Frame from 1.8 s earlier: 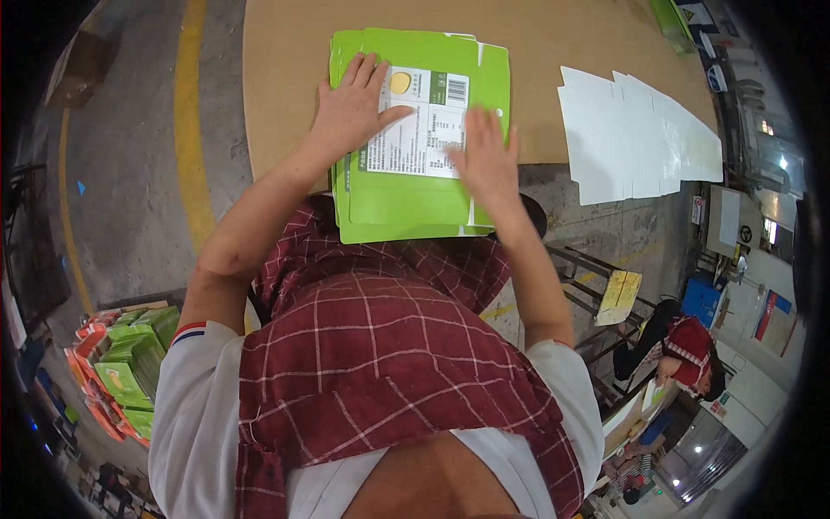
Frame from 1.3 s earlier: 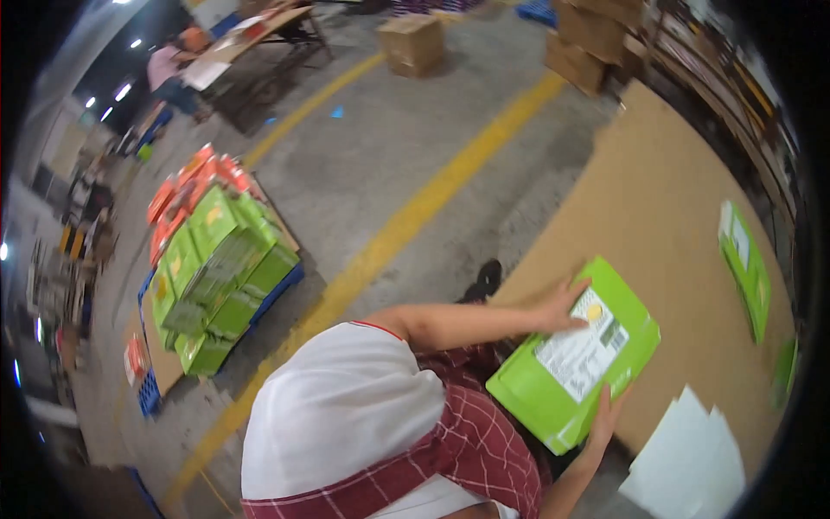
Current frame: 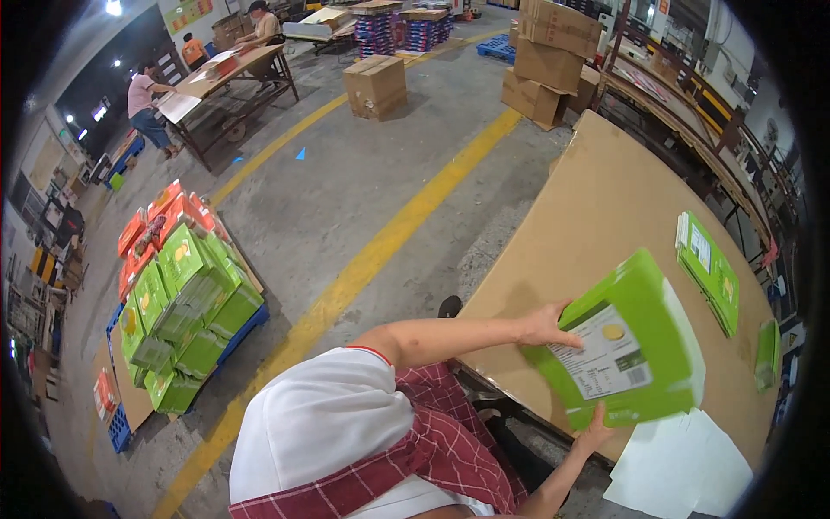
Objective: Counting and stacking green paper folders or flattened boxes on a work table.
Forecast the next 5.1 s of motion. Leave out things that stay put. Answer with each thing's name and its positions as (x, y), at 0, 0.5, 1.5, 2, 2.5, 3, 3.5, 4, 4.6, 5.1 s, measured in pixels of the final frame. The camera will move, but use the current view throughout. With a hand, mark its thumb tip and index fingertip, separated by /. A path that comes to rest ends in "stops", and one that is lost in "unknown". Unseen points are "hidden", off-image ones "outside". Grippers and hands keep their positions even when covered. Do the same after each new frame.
stack of folded green boxes: (617, 348) (567, 354) (565, 361) stops
fanned pile of white box blanks: (681, 467) (681, 467) (681, 467) (681, 467) (681, 467) (681, 467) (681, 467) (681, 467) (671, 469) (651, 469)
green and white flat box: hidden (654, 438) (658, 449) (661, 427) (582, 365) (576, 376) stops
left hand: (576, 351)/(584, 308) (546, 339)/(545, 323) (538, 350)/(537, 316) (540, 350)/(556, 338) (561, 330)/(564, 304) (554, 374)/(566, 331) (551, 372)/(565, 329) (544, 354)/(561, 317) stops
right hand: (600, 401)/(606, 397) (564, 381)/(589, 362) (589, 477)/(624, 464) (637, 466)/(658, 438) (571, 419)/(579, 403) (630, 425)/(624, 420) (567, 387)/(598, 378) (645, 507)/(643, 518) (638, 495)/(640, 495) (620, 501)/(619, 502)

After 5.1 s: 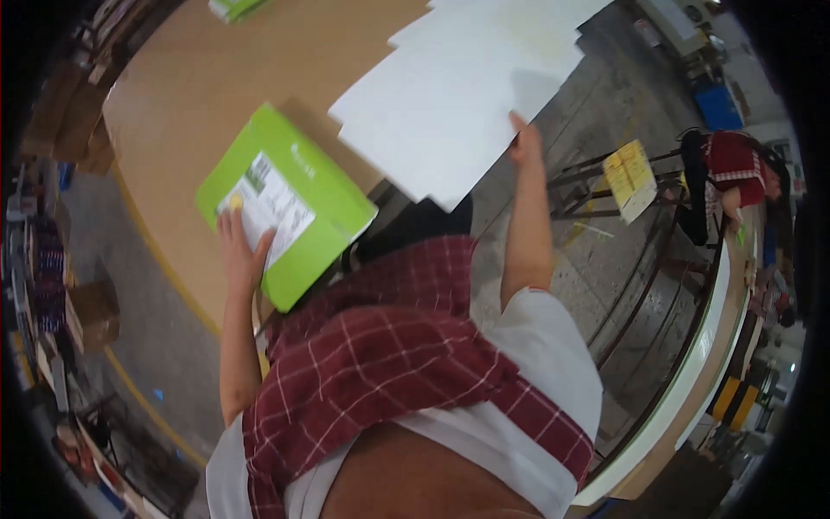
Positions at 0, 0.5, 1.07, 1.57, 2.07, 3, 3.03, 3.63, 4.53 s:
fanned pile of white box blanks: (467, 78) (429, 71) stops
green and white flat box: hidden (419, 119) (297, 195) (294, 206) (287, 209) hidden hidden hidden hidden
green and white flat box: hidden hidden hidden hidden (398, 136) (289, 214) (289, 215) (287, 219) (278, 228)
green and white flat box: hidden hidden hidden hidden hidden hidden hidden (409, 123) (326, 161)
left hand: (267, 235)/(232, 212) (278, 229)/(237, 209) (246, 221)/(227, 204) (267, 220)/(239, 206) (262, 221)/(234, 208) (231, 218)/(220, 202) (244, 218)/(222, 204) (264, 215)/(228, 206) (260, 212)/(236, 201)
right hand: (509, 111)/(512, 108) (407, 180)/(393, 149) (341, 182)/(323, 171) (322, 125)/(320, 122) (375, 207)/(358, 177) (325, 186)/(315, 174) (325, 182)/(315, 171) (313, 204)/(308, 164) (367, 142)/(350, 116)

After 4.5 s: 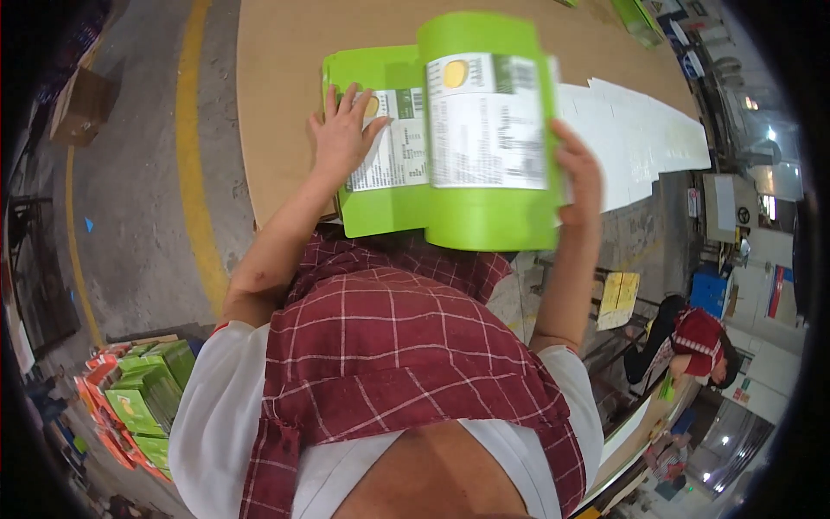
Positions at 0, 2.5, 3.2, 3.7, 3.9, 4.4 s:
green and white flat box: (490, 132) (396, 144) hidden hidden hidden hidden
green and white flat box: hidden (475, 123) (418, 144) (400, 144) stops
green and white flat box: hidden hidden hidden (554, 153) (554, 153) (500, 126)
right hand: (548, 153)/(541, 124) (511, 158)/(507, 137) (510, 121)/(502, 105) (449, 195)/(465, 159) (519, 178)/(540, 149) (566, 161)/(563, 130)

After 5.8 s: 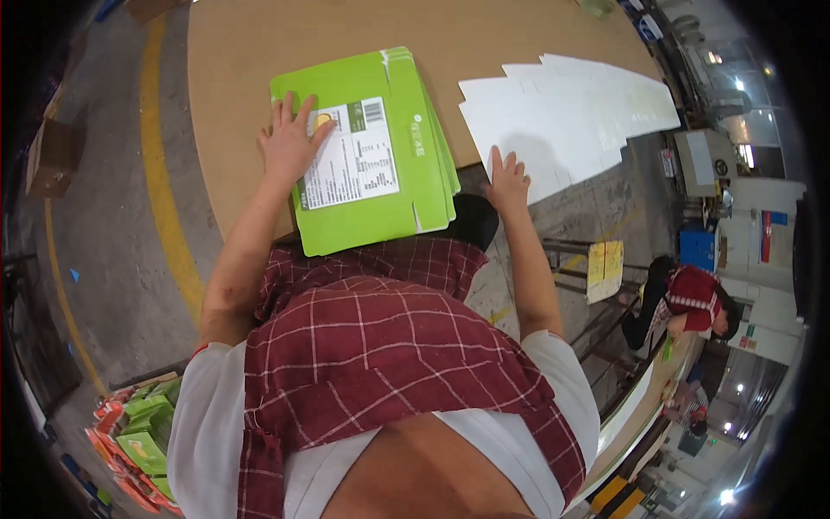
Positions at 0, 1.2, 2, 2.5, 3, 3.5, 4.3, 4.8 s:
green and white flat box: (516, 136) (362, 153) (356, 152) hidden hidden hidden hidden hidden
green and white flat box: hidden (514, 139) (485, 124) (365, 153) (362, 153) (363, 152) hidden hidden
green and white flat box: hidden hidden hidden (519, 136) (519, 136) (519, 136) (375, 156) (370, 152)
right hand: (492, 178)/(498, 150) (399, 107)/(401, 81) (540, 144)/(544, 100) (425, 155)/(417, 138) (381, 117)/(387, 83) (499, 158)/(505, 133) (412, 175)/(402, 154) (448, 102)/(434, 90)

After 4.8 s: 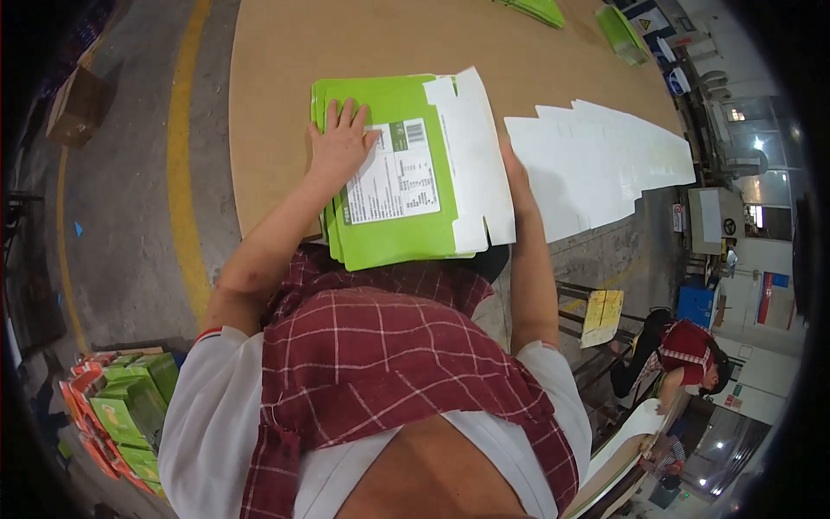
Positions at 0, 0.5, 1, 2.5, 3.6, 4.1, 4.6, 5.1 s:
green and white flat box: (558, 175) (558, 175) (536, 168) (358, 188) (358, 188) hidden hidden hidden
green and white flat box: hidden hidden hidden (564, 173) (441, 148) (412, 169) (394, 168) (397, 167)
right hand: (492, 135)/(480, 122) (506, 202)/(514, 177) (580, 212)/(587, 178) (525, 215)/(538, 187) (490, 192)/(484, 175) (518, 138)/(507, 128) (454, 218)/(460, 189) (535, 205)/(537, 177)

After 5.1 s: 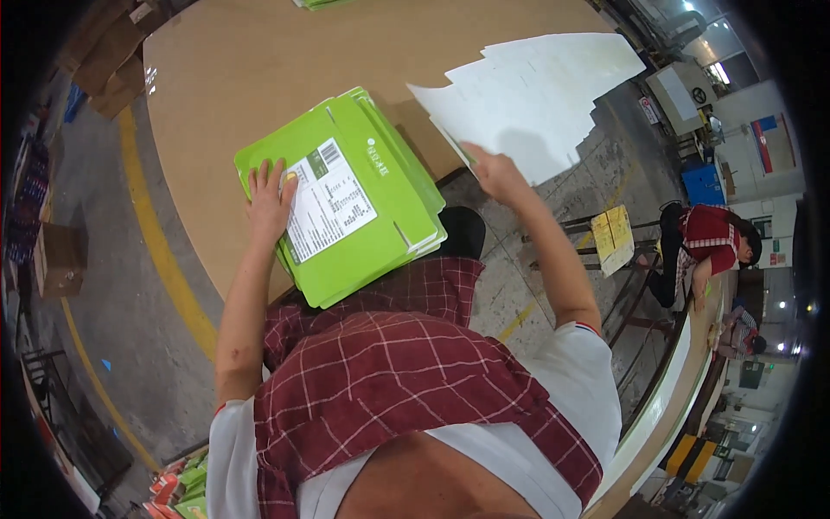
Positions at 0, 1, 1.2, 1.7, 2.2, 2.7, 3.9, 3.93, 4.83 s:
green and white flat box: (486, 123) (348, 195) (339, 199) (336, 201) (336, 201) hidden hidden hidden hidden
green and white flat box: hidden (481, 132) (481, 132) (481, 132) (457, 123) (340, 195) (337, 204) (337, 204) hidden
green and white flat box: hidden hidden hidden hidden hidden (486, 127) (486, 127) (486, 127) (339, 212)
left hand: (294, 180)/(278, 160) (300, 176)/(283, 158) (296, 180)/(280, 161) (290, 179)/(274, 160) (293, 177)/(273, 161) (263, 163)/(247, 149) (312, 187)/(283, 161) (311, 188)/(282, 163) (275, 165)/(263, 149)
right hand: (480, 168)/(469, 141) (420, 125)/(403, 118) (356, 133)/(358, 108) (459, 181)/(461, 153) (528, 134)/(520, 95) (385, 207)/(375, 189) (430, 235)/(423, 198) (443, 220)/(439, 184) (410, 207)/(397, 183)

